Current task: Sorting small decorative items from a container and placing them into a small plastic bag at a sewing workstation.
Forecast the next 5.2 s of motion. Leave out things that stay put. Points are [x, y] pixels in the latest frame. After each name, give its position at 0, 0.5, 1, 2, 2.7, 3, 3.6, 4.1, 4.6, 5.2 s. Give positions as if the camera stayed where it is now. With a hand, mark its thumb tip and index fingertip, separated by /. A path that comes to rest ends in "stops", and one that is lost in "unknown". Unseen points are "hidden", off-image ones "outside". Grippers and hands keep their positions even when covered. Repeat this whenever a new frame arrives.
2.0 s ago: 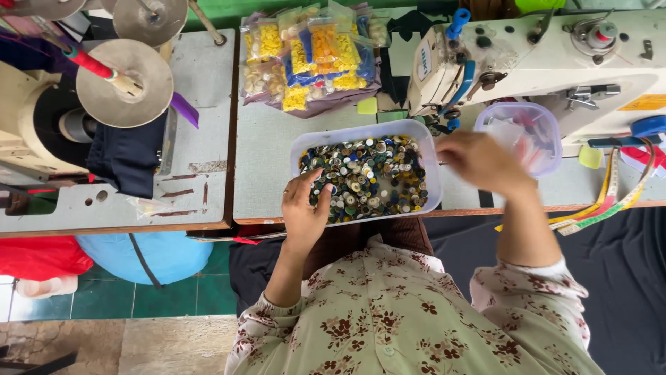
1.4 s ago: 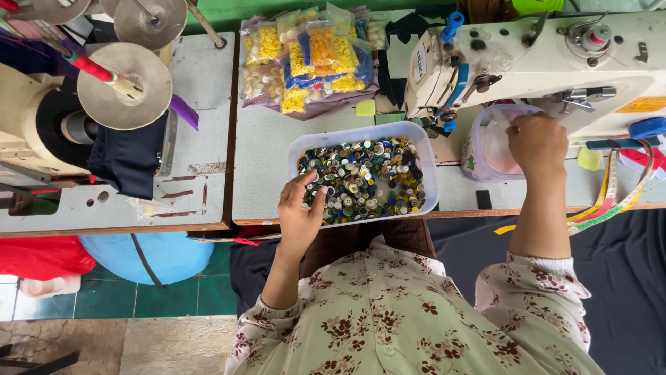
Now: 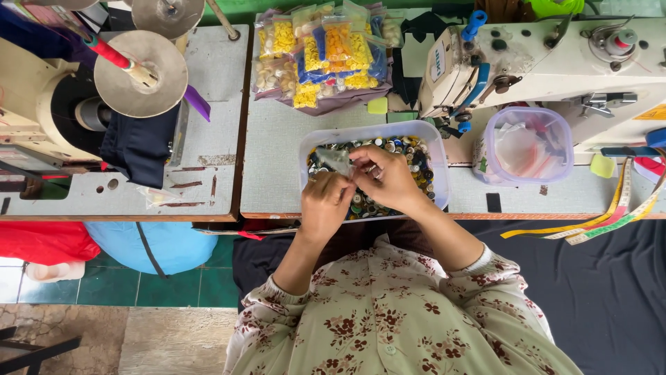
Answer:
small clear plastic bag: [336, 161] [354, 176] [350, 168] [321, 150] [333, 157] [338, 160] [325, 152] stops
left hand: [352, 179]/[347, 190] [367, 184]/[359, 149] [368, 179]/[349, 141] [332, 157]/[315, 133] [343, 162]/[330, 139] [346, 171]/[337, 145] [332, 157]/[320, 134] [332, 156]/[318, 134] [335, 160]/[317, 133] [330, 154]/[314, 132]
right hand: [355, 170]/[349, 154] [365, 167]/[357, 163] [356, 160]/[349, 155] [360, 158]/[351, 154] [375, 162]/[370, 158] [368, 154]/[366, 152] [350, 139]/[342, 140] [349, 162]/[340, 162] [336, 143]/[329, 142] [353, 166]/[350, 164]

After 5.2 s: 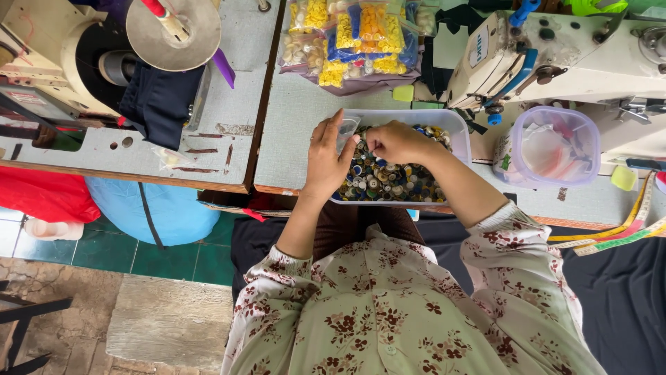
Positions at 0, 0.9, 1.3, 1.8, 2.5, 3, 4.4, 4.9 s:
left hand: [356, 136]/[343, 111] [353, 134]/[341, 111] [354, 134]/[341, 110] [353, 135]/[341, 111] [358, 141]/[347, 114] [358, 140]/[347, 113] [352, 134]/[341, 109] [342, 130]/[336, 106]
right hand: [374, 152]/[371, 150] [368, 158]/[368, 156] [369, 151]/[368, 151] [373, 143]/[372, 145] [363, 125]/[359, 126] [363, 131]/[350, 136] [358, 108]/[352, 104] [338, 190]/[326, 169]

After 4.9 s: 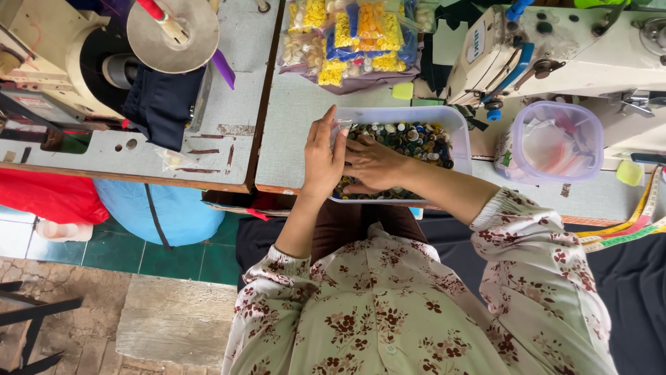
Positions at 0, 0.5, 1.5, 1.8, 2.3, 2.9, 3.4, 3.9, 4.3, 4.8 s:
left hand: [343, 130]/[336, 107] [352, 133]/[336, 109] [352, 132]/[339, 111] [353, 133]/[340, 110] [359, 141]/[349, 119] stops
right hand: [340, 191]/[328, 169] [399, 135]/[393, 134] [368, 152]/[365, 154] [371, 150]/[373, 151] [355, 129]/[349, 132] [379, 138]/[376, 137] [384, 141]/[379, 144] [372, 144]/[373, 144] [380, 142]/[378, 137] [372, 115]/[368, 114]

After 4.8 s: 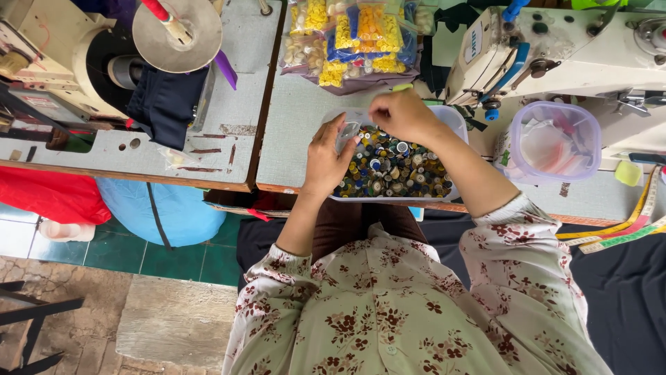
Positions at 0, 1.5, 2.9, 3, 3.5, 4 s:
right hand: [371, 115]/[368, 114] [359, 123]/[354, 125] [357, 167]/[356, 169] [351, 180]/[353, 179] [351, 174]/[346, 162] [348, 172]/[351, 171]

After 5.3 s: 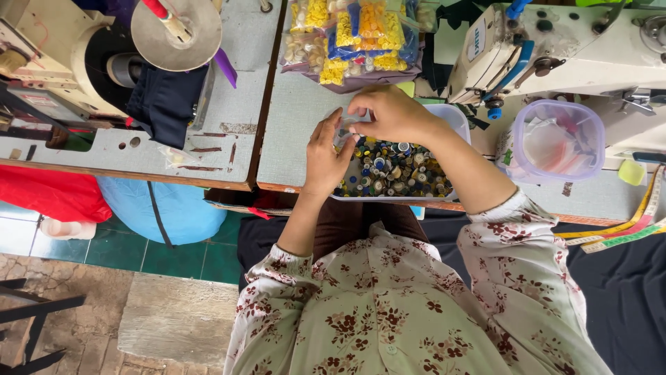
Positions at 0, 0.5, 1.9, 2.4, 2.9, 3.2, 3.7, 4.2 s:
right hand: [353, 126]/[351, 117] [355, 142]/[357, 139] [358, 161]/[358, 161] [362, 137]/[362, 140] [366, 141]/[363, 142] [358, 129]/[348, 131] [439, 183]/[421, 141] [379, 145]/[368, 136]

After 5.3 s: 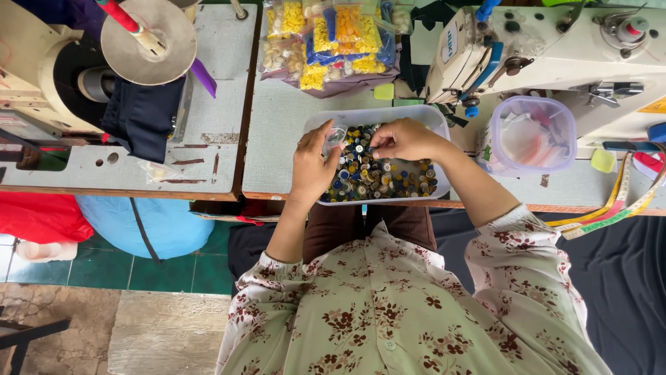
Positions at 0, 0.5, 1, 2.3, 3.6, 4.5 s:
right hand: [374, 157]/[372, 149] [380, 155]/[373, 149] [375, 146]/[371, 149] [384, 146]/[381, 147] [383, 148]/[381, 150] [358, 129]/[351, 131]

